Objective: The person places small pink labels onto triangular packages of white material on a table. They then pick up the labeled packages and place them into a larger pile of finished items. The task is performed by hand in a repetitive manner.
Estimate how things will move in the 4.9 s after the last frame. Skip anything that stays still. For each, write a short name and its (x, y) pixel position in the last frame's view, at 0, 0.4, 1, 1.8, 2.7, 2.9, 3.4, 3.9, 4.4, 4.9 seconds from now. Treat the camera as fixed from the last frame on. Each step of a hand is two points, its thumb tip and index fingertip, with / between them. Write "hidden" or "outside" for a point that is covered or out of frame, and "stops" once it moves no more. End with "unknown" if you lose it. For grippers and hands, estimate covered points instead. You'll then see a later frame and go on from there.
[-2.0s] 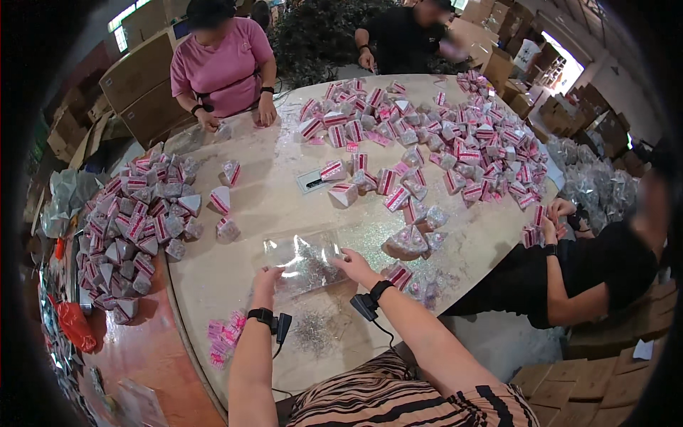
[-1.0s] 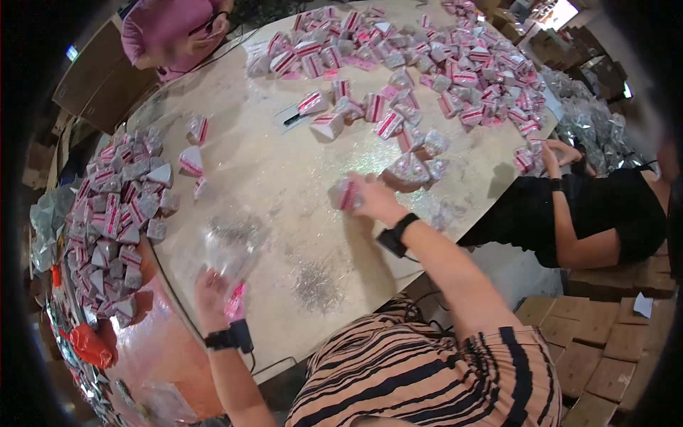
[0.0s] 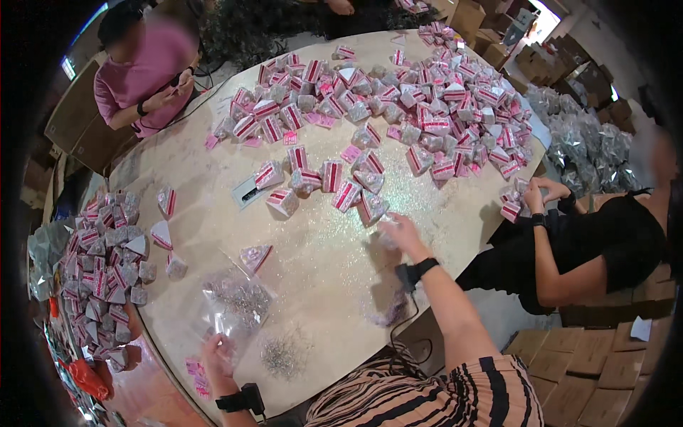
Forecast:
clear plastic bag of pins: (235, 306) (241, 301) (242, 302) (243, 320) (240, 324) (241, 325) (249, 300) (309, 277) (369, 253) (370, 254)
pink-striped triangular package: (268, 175) (268, 175) (268, 175) (268, 175) (268, 175) (268, 175) (312, 197) (307, 208) stops
pink-striped triangular package: (346, 195) (335, 201) (246, 246) stops
pink-striped triangular package: (371, 207) (359, 189) (305, 247) stops
pink-striped triangular package: (387, 232) (276, 258) stops
left hand: (215, 337)/(213, 330) (225, 340)/(224, 335) (235, 347)/(229, 338) (243, 356)/(236, 350) (231, 360)/(224, 350) (227, 360)/(222, 348) (228, 348)/(229, 341) (278, 303)/(278, 301) (325, 269)/(322, 272) (327, 265)/(328, 269)
right hand: (378, 229)/(387, 217) (354, 202)/(365, 187) (340, 196)/(343, 177) (289, 171)/(291, 159) (352, 175)/(359, 155) (381, 153)/(393, 139) (320, 199)/(330, 171) (399, 219)/(397, 218) (486, 236)/(499, 227) (408, 279)/(408, 267)

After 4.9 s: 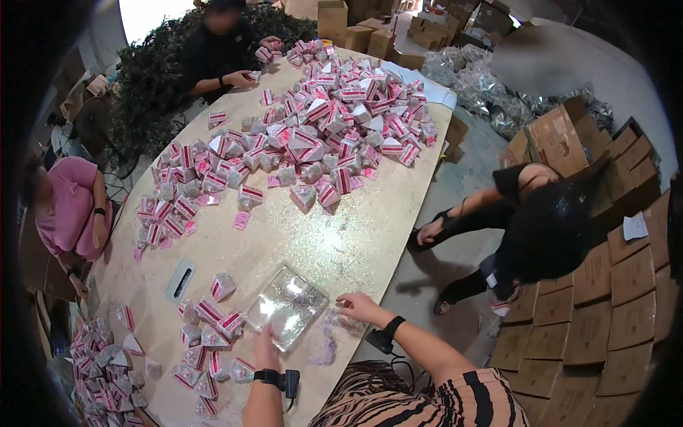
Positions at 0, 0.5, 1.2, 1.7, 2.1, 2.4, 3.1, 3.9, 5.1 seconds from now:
pink-striped triangular package: (222, 286) (222, 286) (222, 286) (222, 286) (221, 291) (217, 293) (181, 336) stops
pink-striped triangular package: (208, 311) (208, 311) (208, 311) (208, 311) (208, 311) (204, 309) (161, 330) stops
pink-striped triangular package: (279, 383) (279, 383) (273, 376) (240, 367) (232, 371) (242, 363) (215, 377) stops
left hand: (265, 325)/(267, 328) (251, 347)/(246, 339) outside outside outside/(204, 418) (260, 374)/(242, 351) (219, 384)/(206, 367) outside outside
right hand: (340, 311)/(338, 299) (324, 359)/(311, 325) (284, 378)/(284, 356) (252, 355)/(245, 326) (240, 313)/(212, 273) (235, 313)/(211, 274) (181, 326)/(169, 300) (212, 352)/(205, 333) (283, 393)/(277, 387)

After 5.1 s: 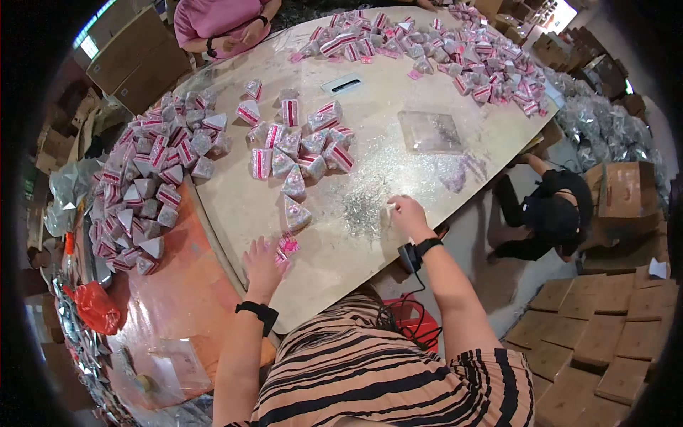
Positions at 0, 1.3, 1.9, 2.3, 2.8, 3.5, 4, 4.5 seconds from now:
bunch of pink labels: (283, 251) (282, 251) (290, 242) (287, 242) (288, 239) (286, 240) (296, 236) hidden
left hand: (286, 263)/(277, 238) (282, 259)/(271, 247) (276, 245)/(277, 234) (269, 242)/(274, 236) (277, 246)/(273, 237) (280, 252)/(276, 251) (288, 245)/(286, 242) (306, 244)/(308, 230)
right hand: (395, 210)/(391, 203) (386, 198)/(386, 197) (291, 228)/(289, 230) (289, 241)/(291, 242) (288, 239)/(292, 244) (290, 240)/(293, 247) (303, 235)/(295, 234) (313, 239)/(308, 240)

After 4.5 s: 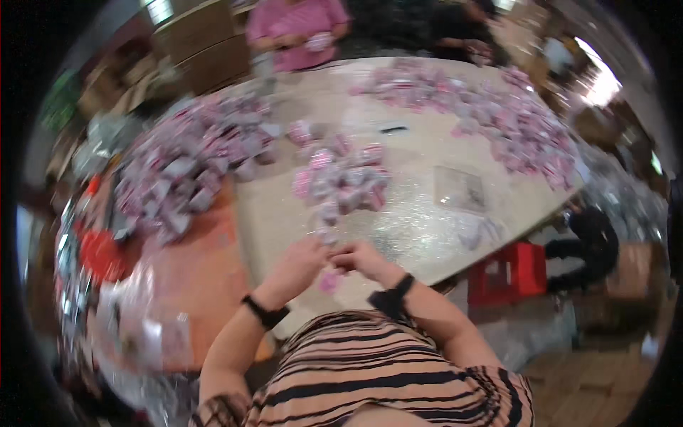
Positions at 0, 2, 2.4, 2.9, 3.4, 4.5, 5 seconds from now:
left hand: (325, 262)/(330, 251) (338, 238)/(336, 234) (336, 239)/(335, 224) (336, 245)/(334, 248) (341, 247)/(340, 253) (314, 210)/(330, 221) (314, 207)/(335, 215)
right hand: (332, 260)/(327, 259) (355, 244)/(355, 245) (357, 243)/(359, 242) (343, 247)/(344, 247) (348, 252)/(349, 251) (344, 219)/(347, 218) (342, 227)/(345, 225)

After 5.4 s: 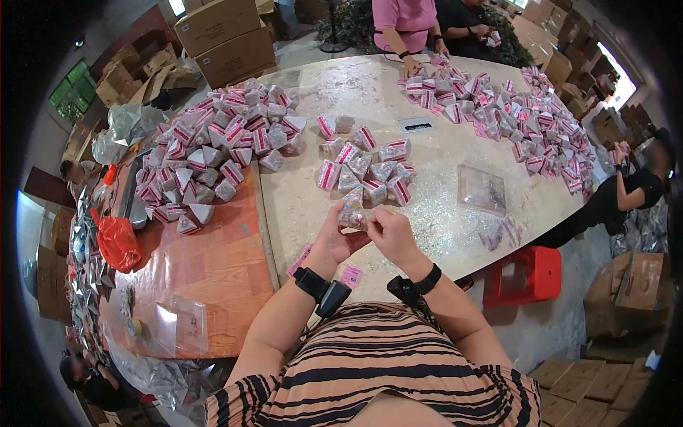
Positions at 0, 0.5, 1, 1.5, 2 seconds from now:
pink-striped triangular package: (353, 215) (352, 217) (348, 218) (341, 221) (334, 226)
left hand: (343, 201)/(362, 212) (343, 203)/(359, 214) (351, 208)/(350, 213) (355, 226)/(330, 220) (326, 231)/(326, 225)
right hand: (371, 224)/(374, 223) (371, 225)/(375, 223) (373, 228)/(377, 227) (379, 233)/(383, 232) (387, 231)/(388, 232)

